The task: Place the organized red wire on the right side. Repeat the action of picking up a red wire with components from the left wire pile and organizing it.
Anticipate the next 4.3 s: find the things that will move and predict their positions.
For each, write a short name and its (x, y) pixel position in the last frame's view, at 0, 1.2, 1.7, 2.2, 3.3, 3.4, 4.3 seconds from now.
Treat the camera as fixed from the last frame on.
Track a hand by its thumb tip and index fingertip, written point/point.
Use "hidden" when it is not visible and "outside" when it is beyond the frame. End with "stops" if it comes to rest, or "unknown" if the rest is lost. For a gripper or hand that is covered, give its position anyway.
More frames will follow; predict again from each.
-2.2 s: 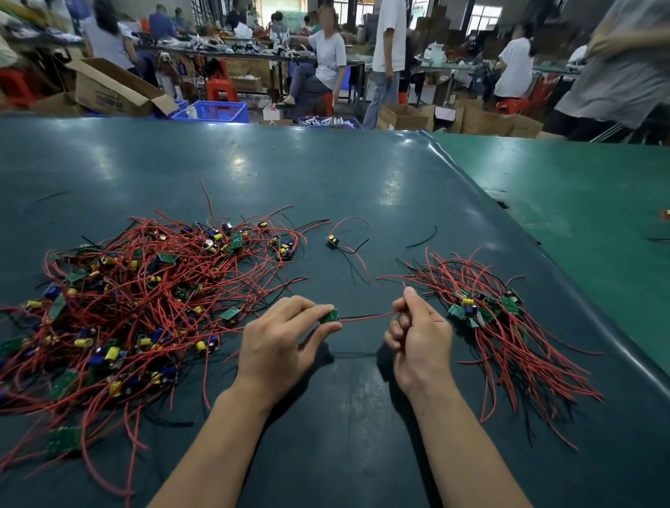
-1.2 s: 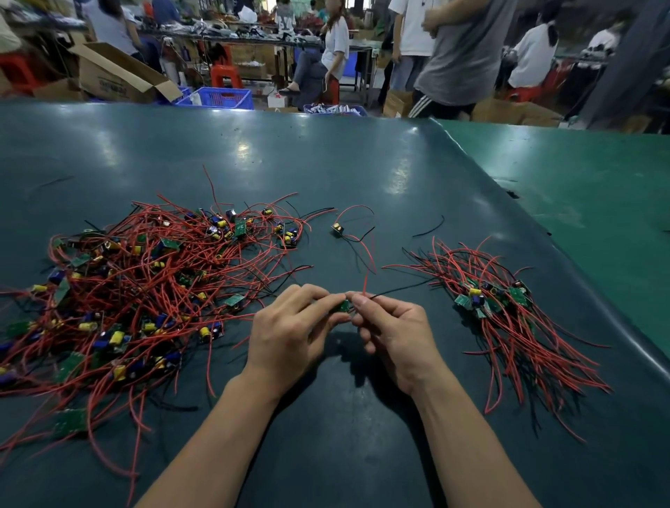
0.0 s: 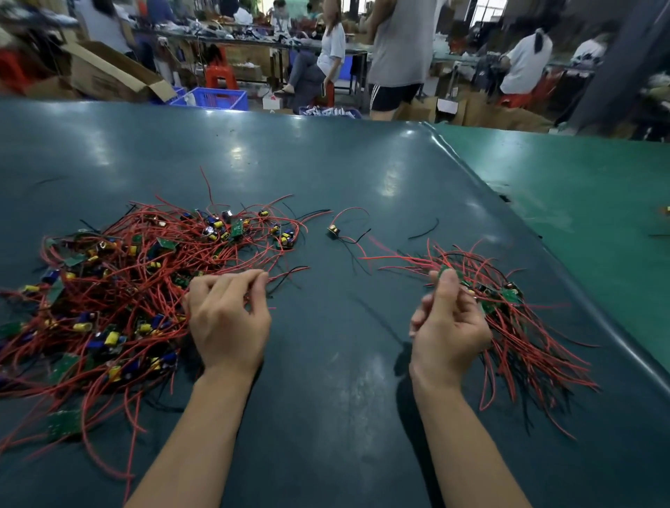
small circuit board with red and black wires: (446, 274) (446, 307) stops
small circuit board with red and black wires: hidden hidden (258, 194) (342, 313) (338, 341) (336, 343) (334, 354)
left hand: (260, 275)/(259, 273) (217, 304)/(227, 293) (262, 200)/(257, 176) (335, 318)/(339, 307) (350, 322)/(352, 329) (348, 330)/(350, 336) (347, 342)/(348, 349)
right hand: (448, 271)/(426, 284) (392, 285)/(377, 292) (369, 288)/(360, 284) (345, 300)/(340, 303) (365, 286)/(354, 292) (376, 283)/(367, 289) (393, 284)/(398, 274)

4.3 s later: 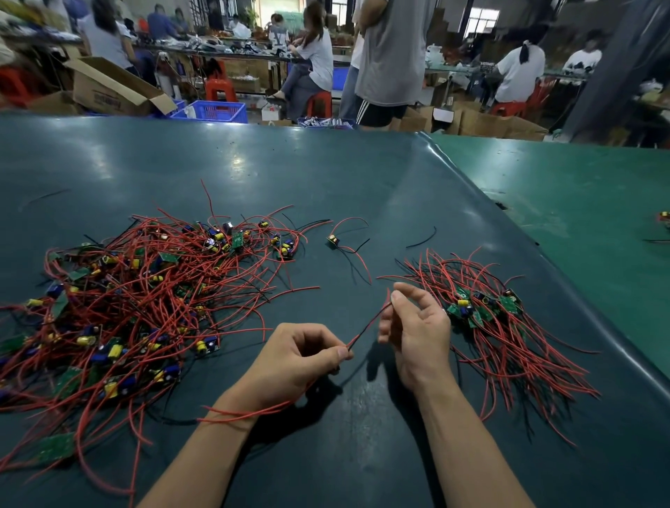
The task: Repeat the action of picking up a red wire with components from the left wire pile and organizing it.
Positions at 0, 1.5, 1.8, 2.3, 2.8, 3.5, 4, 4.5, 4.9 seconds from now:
small circuit board with red and black wires: (335, 364) (328, 288) (340, 300) (349, 309) (356, 319) (330, 305) (341, 326) (444, 308) (444, 308)
left hand: (347, 353)/(348, 360) (327, 306)/(323, 289) (340, 319)/(332, 293) (348, 325)/(343, 307) (348, 331)/(345, 318) (327, 315)/(316, 294) (324, 310)/(320, 321) (292, 289)/(324, 303) (275, 262)/(273, 267)
right hand: (392, 294)/(397, 285) (369, 294)/(349, 302) (394, 285)/(383, 280) (359, 298)/(350, 295) (404, 286)/(395, 283) (408, 280)/(411, 272) (321, 331)/(336, 338) (455, 288)/(419, 298) (372, 290)/(353, 319)

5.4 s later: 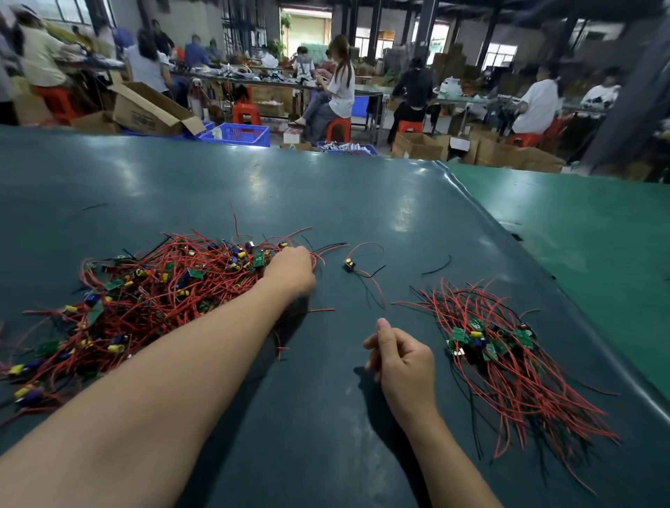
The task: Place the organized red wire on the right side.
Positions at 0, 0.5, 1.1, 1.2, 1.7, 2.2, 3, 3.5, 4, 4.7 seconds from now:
small circuit board with red and black wires: (303, 256) (300, 240) (354, 318) (360, 330) (369, 331) (355, 333) (358, 254) (382, 263) stops
small circuit board with red and black wires: hidden hidden hidden (283, 329) (283, 329) (283, 329) hidden hidden hidden (358, 295)
left hand: (308, 274)/(304, 275) (310, 235)/(304, 241) (355, 315)/(356, 305) (361, 342)/(359, 329) (362, 340)/(357, 351) (357, 342)/(352, 342) (323, 316)/(334, 330) (331, 336)/(340, 322) (345, 373)/(336, 356) (358, 342)/(353, 319)
right hand: (381, 320)/(366, 352) (379, 321)/(366, 352) (374, 327)/(358, 329) (361, 331)/(355, 328) (380, 328)/(377, 329) (359, 346)/(365, 343) (364, 257)/(364, 263) (248, 318)/(266, 305) (260, 327)/(298, 315) (363, 290)/(358, 296)

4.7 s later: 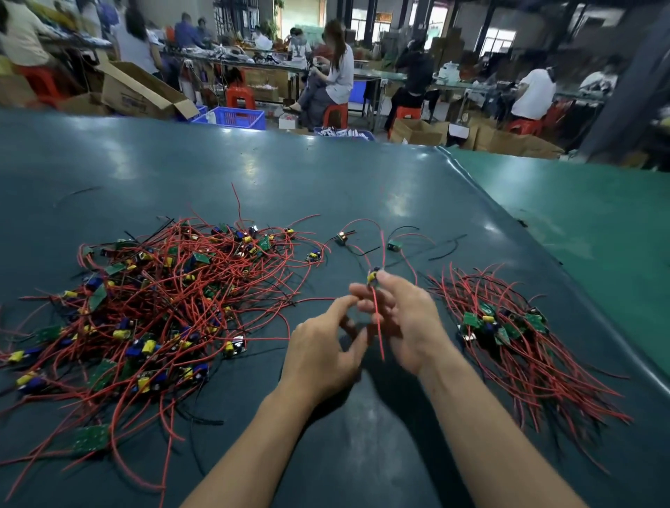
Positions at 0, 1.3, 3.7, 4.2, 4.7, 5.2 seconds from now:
small circuit board with red and black wires: (373, 278) (369, 272) (329, 244) stops
small circuit board with red and black wires: hidden hidden hidden (293, 186) (370, 299) (355, 314)
left hand: (371, 326)/(365, 303) (332, 294)/(344, 300) unknown
right hand: (376, 273)/(370, 279) (371, 279)/(373, 273) (247, 288)/(237, 278) (284, 191)/(290, 200) (378, 305)/(384, 306) (359, 318)/(363, 320)

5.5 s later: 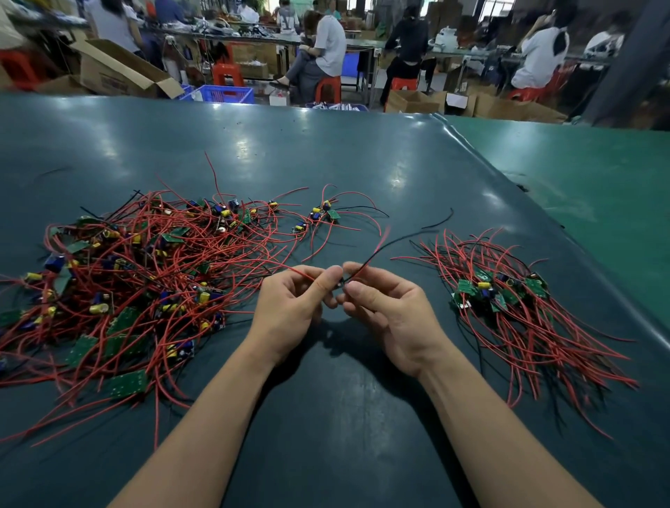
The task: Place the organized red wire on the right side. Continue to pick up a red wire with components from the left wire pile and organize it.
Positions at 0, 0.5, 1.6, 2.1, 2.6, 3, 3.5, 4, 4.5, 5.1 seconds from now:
small circuit board with red and black wires: (342, 281) (342, 275) (334, 202) stops
small circuit board with red and black wires: hidden hidden hidden hidden (270, 140) (347, 275) (348, 285) (334, 275) (349, 289) (348, 293)
right hand: (349, 288)/(343, 270) (369, 266)/(364, 268) (150, 278)/(136, 238) (191, 248)/(161, 228) (267, 136)/(270, 128) (351, 281)/(348, 268) (352, 278)/(345, 274) (366, 265)/(348, 271) (378, 265)/(356, 287) (393, 277)/(391, 259)

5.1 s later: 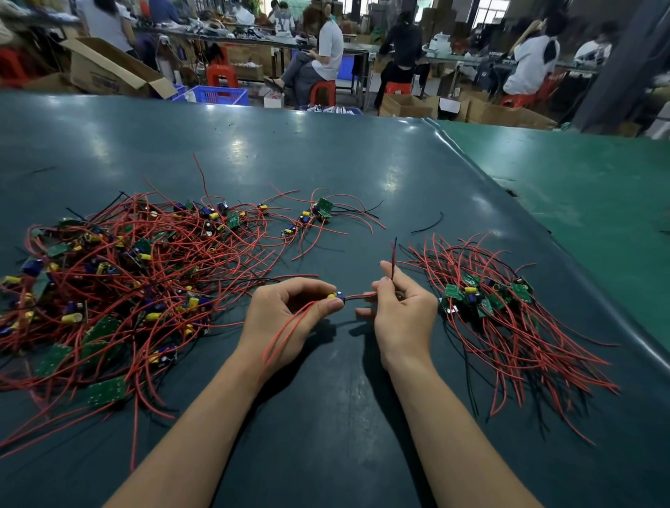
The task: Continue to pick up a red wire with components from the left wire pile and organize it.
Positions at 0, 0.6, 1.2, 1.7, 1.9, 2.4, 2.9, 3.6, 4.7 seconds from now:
small circuit board with red and black wires: (336, 297) (334, 294) (332, 290) (311, 275) (312, 273) (327, 287) (317, 274) (309, 288) (332, 315)
left hand: (341, 305)/(335, 295) (337, 301)/(333, 291) (336, 301)/(328, 284) (317, 283)/(310, 270) (317, 284)/(310, 268) (329, 297)/(323, 280) (314, 277)/(307, 270) (307, 266)/(331, 276) (343, 297)/(355, 313)
right hand: (381, 281)/(380, 263) (418, 279)/(415, 267) (367, 275)/(360, 276) (426, 283)/(434, 278) (386, 271)/(380, 273) (406, 266)/(399, 268) (412, 260)/(394, 272) (357, 269)/(340, 281) (344, 278)/(336, 279)

